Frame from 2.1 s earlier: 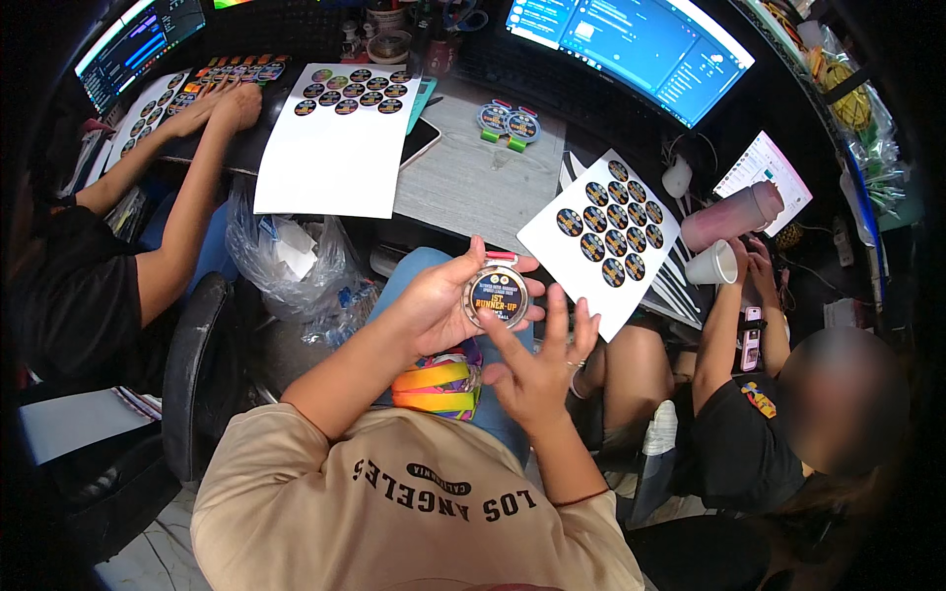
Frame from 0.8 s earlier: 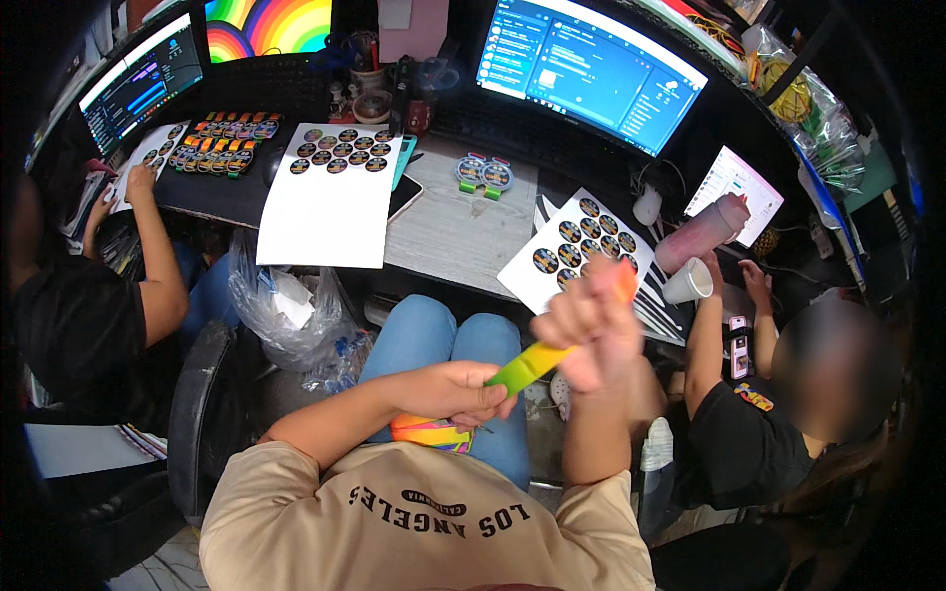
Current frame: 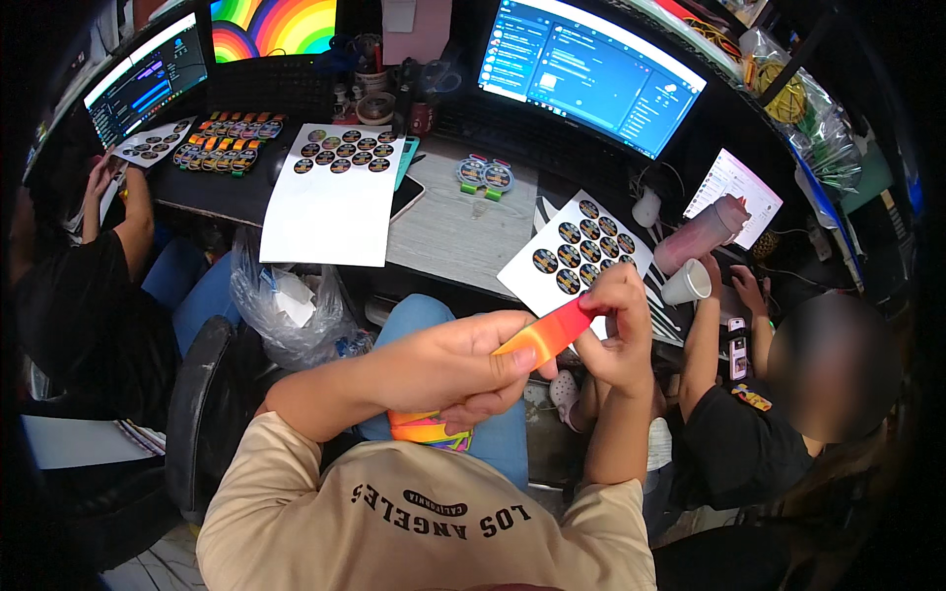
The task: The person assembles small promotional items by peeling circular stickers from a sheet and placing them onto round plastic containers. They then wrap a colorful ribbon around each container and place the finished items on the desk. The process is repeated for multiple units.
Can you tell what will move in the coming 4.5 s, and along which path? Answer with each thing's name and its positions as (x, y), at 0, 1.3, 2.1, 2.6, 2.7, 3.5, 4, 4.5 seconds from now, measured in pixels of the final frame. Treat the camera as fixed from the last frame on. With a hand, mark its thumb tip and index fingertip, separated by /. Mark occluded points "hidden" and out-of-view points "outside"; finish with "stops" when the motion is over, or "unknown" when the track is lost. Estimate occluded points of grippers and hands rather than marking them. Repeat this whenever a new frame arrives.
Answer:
stickered silver medal with rainbow ribbon: (541, 340) (464, 354) (480, 339) (491, 350) (503, 362) (501, 326) (504, 316) (502, 282)
left hand: (541, 349)/(551, 373) (529, 289)/(549, 254) (505, 257)/(518, 221) (472, 314)/(525, 295) (467, 333)/(517, 327) (499, 329)/(515, 297) (488, 340)/(512, 292) (489, 294)/(505, 264)
right hand: (569, 324)/(586, 297) (473, 356)/(476, 338) (488, 338)/(497, 330) (496, 345)/(481, 338) (507, 332)/(497, 323) (518, 332)/(531, 288) (515, 315)/(530, 280) (512, 281)/(533, 263)

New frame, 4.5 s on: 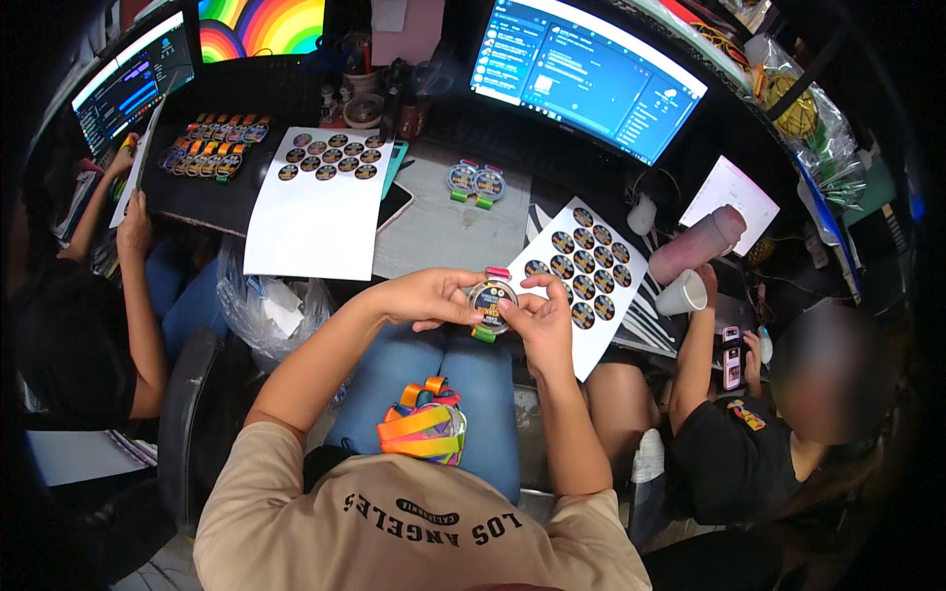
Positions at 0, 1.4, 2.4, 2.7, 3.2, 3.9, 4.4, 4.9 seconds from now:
stickered silver medal with rainbow ribbon: (492, 304) (509, 192) stops
blank silver medal with rainbow ribbon: hidden hidden hidden hidden hidden (429, 416) (477, 396) (465, 354)
left hand: (479, 315)/(496, 282) (529, 246)/(522, 216) (528, 243)/(520, 217) (514, 271)/(511, 248) (421, 359)/(428, 349) (407, 432)/(429, 392) (385, 343)/(394, 349) (484, 348)/(492, 328)
right hand: (503, 301)/(525, 282) (512, 194)/(521, 189) (517, 191)/(521, 189) (541, 198)/(543, 195) (501, 359)/(499, 353) (444, 429)/(442, 403) (495, 395)/(498, 385) (528, 371)/(549, 350)

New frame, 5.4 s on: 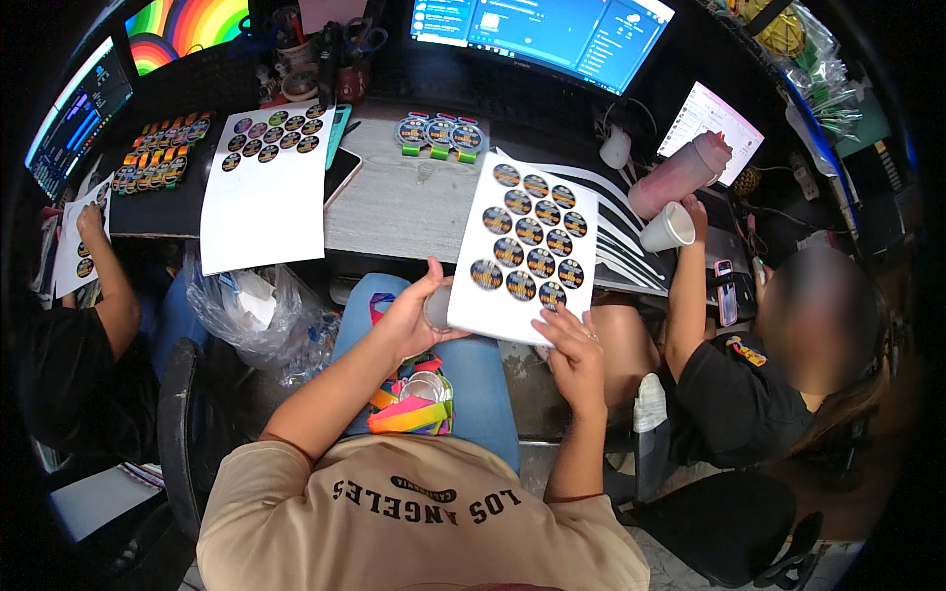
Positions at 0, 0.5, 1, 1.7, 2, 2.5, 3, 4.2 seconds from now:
blank silver medal with rainbow ribbon: (439, 307) (451, 289) (460, 290) (465, 292) (464, 290) (466, 289) (466, 287) (456, 276)
left hand: (439, 262)/(471, 277) (489, 297)/(496, 285) (485, 276)/(506, 285) (491, 280)/(509, 288) (486, 275)/(510, 286) (489, 275)/(511, 285) (490, 274)/(509, 285) (486, 270)/(490, 282)
right hand: (551, 345)/(537, 321) (514, 297)/(525, 288) (516, 300)/(525, 293) (521, 299)/(526, 298) (518, 300)/(523, 294) (521, 293)/(528, 285) (520, 298)/(523, 291) (511, 286)/(514, 281)

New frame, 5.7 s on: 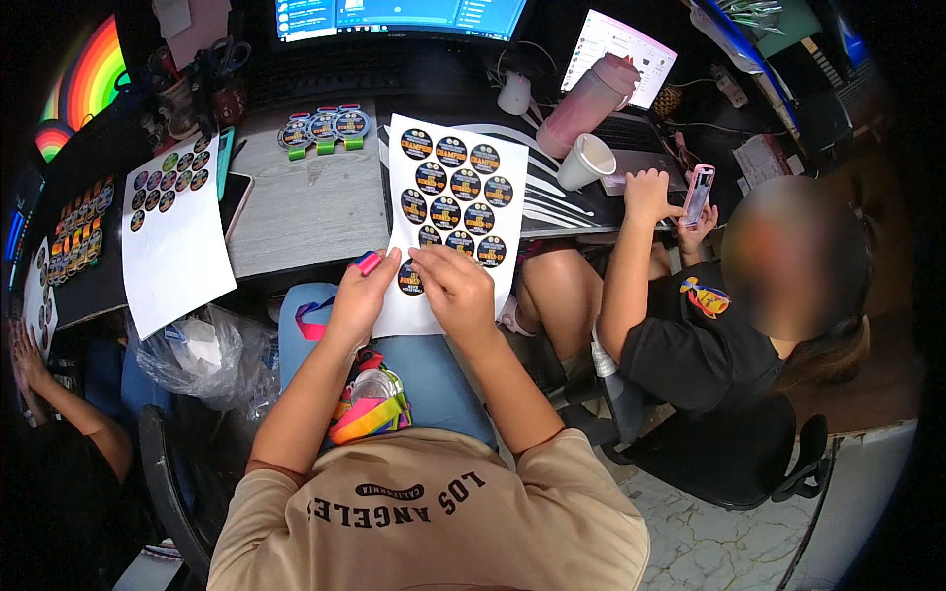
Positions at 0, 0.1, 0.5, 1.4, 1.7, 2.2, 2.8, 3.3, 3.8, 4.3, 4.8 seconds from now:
right hand: (418, 267)/(418, 254) (418, 268)/(417, 255) (419, 266)/(418, 256) (418, 267)/(414, 260) (417, 267)/(415, 260) (418, 264)/(423, 255) (418, 265)/(424, 257) (420, 265)/(425, 258) (431, 260)/(436, 252) (438, 268)/(443, 258) (432, 274)/(437, 262)

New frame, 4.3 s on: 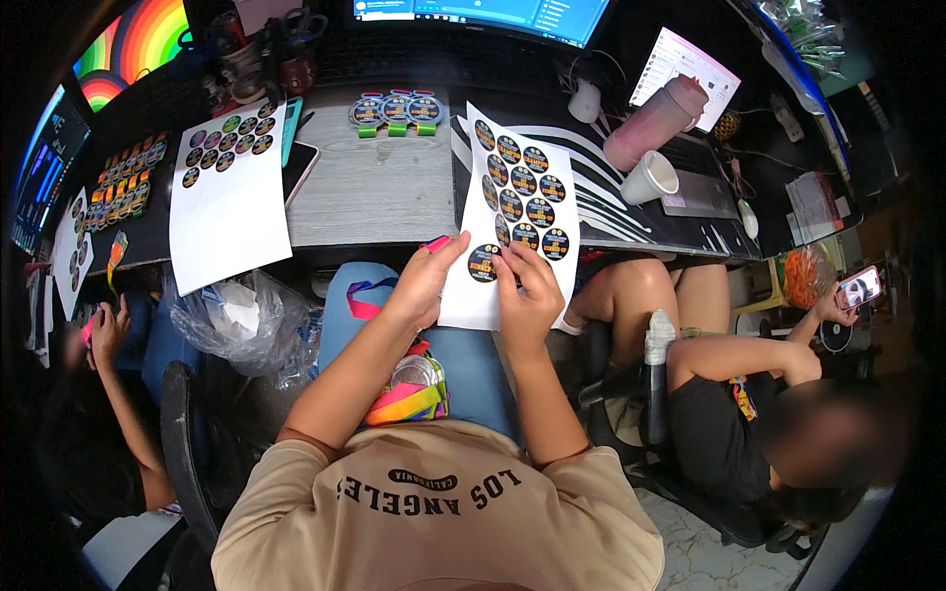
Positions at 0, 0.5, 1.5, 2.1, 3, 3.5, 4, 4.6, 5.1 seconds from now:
left hand: (464, 233)/(479, 239) (463, 230)/(480, 239) (451, 258)/(447, 229) (463, 252)/(459, 225) (463, 250)/(457, 224) (465, 250)/(464, 224) (466, 243)/(476, 232) (483, 256)/(486, 235) (486, 258)/(488, 232)
right hand: (498, 262)/(505, 253) (493, 268)/(499, 256) (469, 265)/(477, 256) (482, 254)/(485, 248) (479, 252)/(483, 248) (480, 251)/(486, 245) (489, 256)/(496, 245) (501, 252)/(514, 243) (510, 248)/(519, 249)

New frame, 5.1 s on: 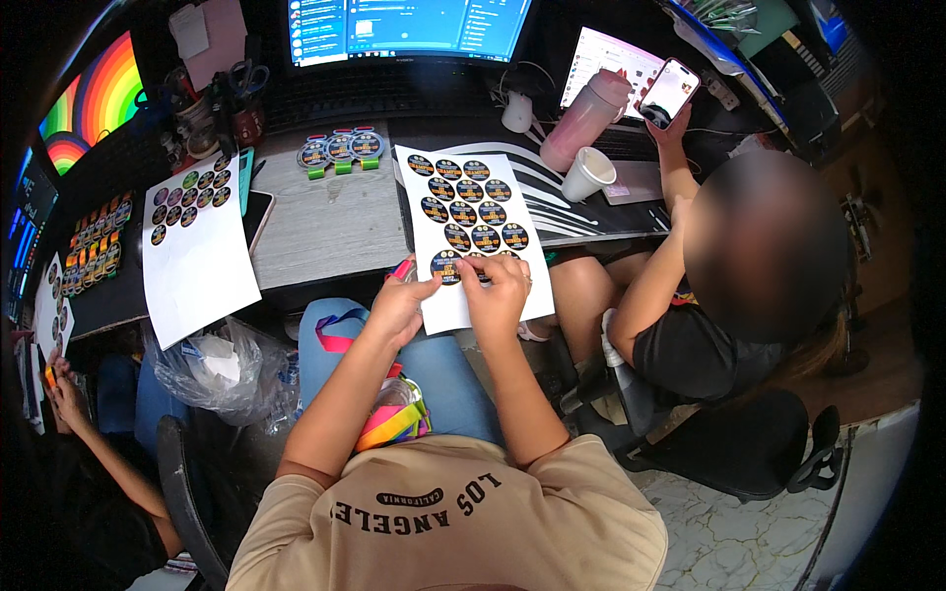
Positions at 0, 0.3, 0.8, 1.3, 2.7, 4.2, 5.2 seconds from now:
left hand: (442, 277)/(441, 252) (443, 277)/(441, 253) (446, 277)/(443, 252) (449, 276)/(451, 260) (439, 255)/(452, 251) (442, 255)/(452, 248) (431, 254)/(442, 247)

